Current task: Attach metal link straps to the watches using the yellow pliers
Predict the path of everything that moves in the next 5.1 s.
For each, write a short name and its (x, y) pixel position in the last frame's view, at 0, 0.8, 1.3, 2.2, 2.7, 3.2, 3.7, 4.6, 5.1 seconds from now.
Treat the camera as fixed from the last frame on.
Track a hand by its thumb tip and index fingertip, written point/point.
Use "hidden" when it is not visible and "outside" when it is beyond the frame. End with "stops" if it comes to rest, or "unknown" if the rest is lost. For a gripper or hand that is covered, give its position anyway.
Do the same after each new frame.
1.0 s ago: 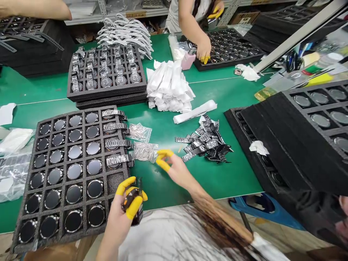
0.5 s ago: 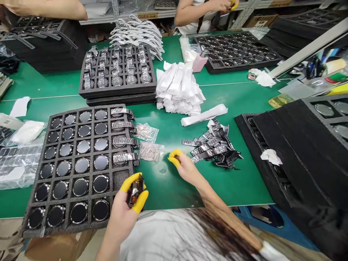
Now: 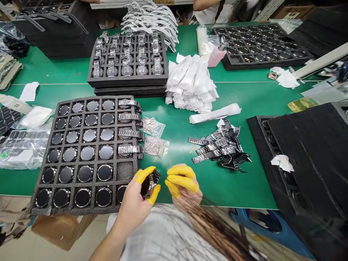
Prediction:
black round watch with metal strap: (149, 183) (151, 189) (147, 191) (148, 181) (147, 181) (151, 191) (128, 176) (127, 172) (127, 172)
metal link strap: (196, 141) (196, 141) (196, 141) (196, 141) (196, 141) (196, 141) (196, 141) (200, 140) (222, 175)
left hand: (155, 187)/(154, 170) (158, 194)/(159, 177) (156, 188)/(157, 176) (139, 187)/(158, 170) (152, 192)/(161, 177) (145, 192)/(154, 176) (115, 178)/(126, 172) (154, 213)/(167, 204) (187, 214)/(184, 181)
right hand: (165, 180)/(166, 179) (162, 187)/(154, 170) (165, 189)/(160, 184) (153, 190)/(152, 199) (155, 185)/(152, 189) (162, 186)/(153, 185) (141, 182)/(133, 168) (191, 140)/(192, 141) (240, 192)/(239, 191)

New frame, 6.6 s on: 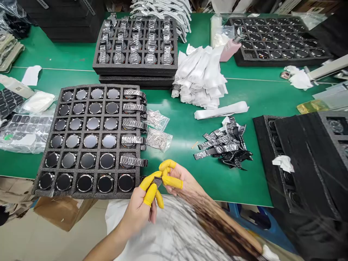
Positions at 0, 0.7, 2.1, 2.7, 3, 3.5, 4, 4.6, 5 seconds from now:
black round watch: (126, 183) (126, 183) (130, 171) (158, 154) (158, 153) (156, 152) (157, 155) (160, 164) (153, 160)
metal link strap: (156, 183) (156, 200) (169, 179) hidden hidden hidden hidden (175, 166) (172, 152)
left hand: (155, 186)/(164, 193) (155, 186)/(169, 183) (135, 168)/(139, 161) (149, 158)/(170, 149) (148, 158)/(168, 149) (154, 161)/(170, 147) (159, 165)/(171, 152) (165, 166)/(163, 159) (163, 159)/(156, 154)
right hand: (164, 179)/(162, 171) (167, 185)/(164, 172) (173, 163)/(167, 169) (159, 163)/(156, 170) (159, 161)/(157, 169) (164, 156)/(160, 163) (161, 158)/(158, 165) (171, 161)/(167, 161) (164, 141)/(165, 140)

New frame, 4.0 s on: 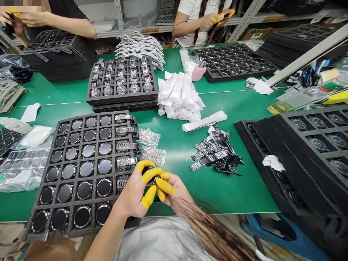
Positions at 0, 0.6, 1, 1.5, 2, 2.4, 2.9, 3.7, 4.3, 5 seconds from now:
black round watch: (150, 175) (155, 185) (148, 181) (145, 179) (137, 171) (142, 174) (153, 178) (153, 183) (144, 175) (151, 178)
metal link strap: hidden (166, 186) (161, 172) (159, 173) (147, 186) (149, 189) (154, 184) (161, 176) (158, 188) hidden
left hand: (154, 186)/(163, 172) (160, 186)/(157, 179) (157, 179)/(151, 174) (155, 177)/(149, 170) (149, 170)/(149, 168) (157, 174)/(153, 167) (162, 183)/(161, 167) (163, 189)/(165, 178) (155, 177)/(155, 165) (144, 182)/(161, 167)
right hand: (155, 178)/(154, 185) (165, 180)/(163, 180) (159, 158)/(160, 157) (165, 156)/(164, 159) (170, 156)/(169, 157) (171, 154)/(168, 155) (163, 176)/(161, 175) (164, 181)/(159, 172) (180, 173)/(171, 178) (165, 185)/(160, 190)

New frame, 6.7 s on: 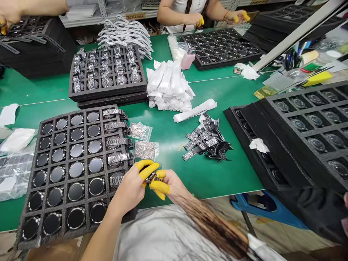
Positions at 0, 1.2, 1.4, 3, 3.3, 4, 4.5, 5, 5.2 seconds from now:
black round watch: (148, 175) (148, 179) (147, 181) (123, 206) stops
metal link strap: hidden (151, 190) (156, 180) (132, 203) stops
metal link strap: hidden hidden hidden (193, 140) (199, 205) (162, 219) (150, 220) (151, 221) (155, 222)
left hand: (140, 178)/(159, 166) (146, 180)/(156, 167) (146, 188)/(149, 159) unknown
right hand: (151, 183)/(152, 189) (158, 172)/(153, 180) (154, 193)/(147, 169) (191, 141)/(194, 142) (215, 203)/(214, 198) (167, 149)/(167, 152) (159, 217)/(157, 207) (158, 215)/(158, 209) (159, 215)/(160, 207)

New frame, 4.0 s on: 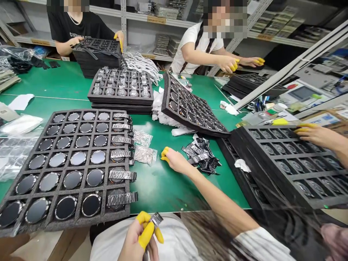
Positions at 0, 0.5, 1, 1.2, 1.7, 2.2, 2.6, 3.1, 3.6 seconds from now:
black round watch: (91, 204) (91, 204) (91, 204) (91, 204) (93, 203) (82, 207) (126, 203) (135, 205) (132, 205)
metal link strap: (154, 222) (143, 220) (145, 221) (148, 220) (160, 227) (164, 211) (150, 208) hidden hidden
left hand: (151, 222)/(154, 228) (144, 224)/(143, 211) (145, 227)/(145, 213) (147, 222)/(151, 212) (101, 223)/(106, 201) (88, 205)/(89, 196) (129, 205)/(129, 196) (127, 211)/(143, 193) (127, 215)/(143, 194)
right hand: (165, 157)/(165, 160) (155, 213)/(152, 207) (153, 210)/(152, 209) (155, 210)/(154, 209) (183, 224)/(177, 220) (166, 202)/(165, 208) (147, 210)/(142, 217) (136, 222)/(143, 232) (141, 210)/(136, 220)

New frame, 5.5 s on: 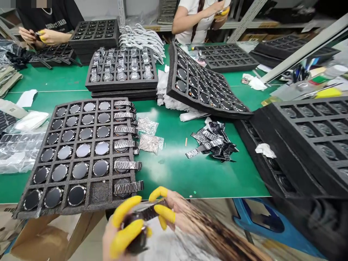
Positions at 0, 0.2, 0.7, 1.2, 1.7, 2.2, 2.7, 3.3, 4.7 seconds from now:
black round watch: (135, 233) (150, 220) (137, 225) (137, 211) (137, 212) (138, 220) (136, 205) (138, 207) (113, 207)
metal link strap: (148, 213) (159, 204) (141, 203) (142, 194) (143, 196) (147, 206) (145, 215) hidden (123, 205)
left hand: (137, 222)/(139, 209) (159, 215)/(154, 206) (148, 217)/(146, 197) (133, 214)/(137, 186) (133, 214)/(139, 188) (147, 220)/(148, 198) (131, 208)/(144, 190) (128, 214)/(143, 190) (105, 208)/(111, 194)
right hand: (151, 209)/(150, 208) (155, 192)/(152, 190) (170, 145)/(168, 148) (151, 199)/(152, 186) (149, 196)/(150, 188) (152, 211)/(147, 188) (152, 219)/(148, 224) (151, 215)/(146, 219) (124, 201)/(111, 199)

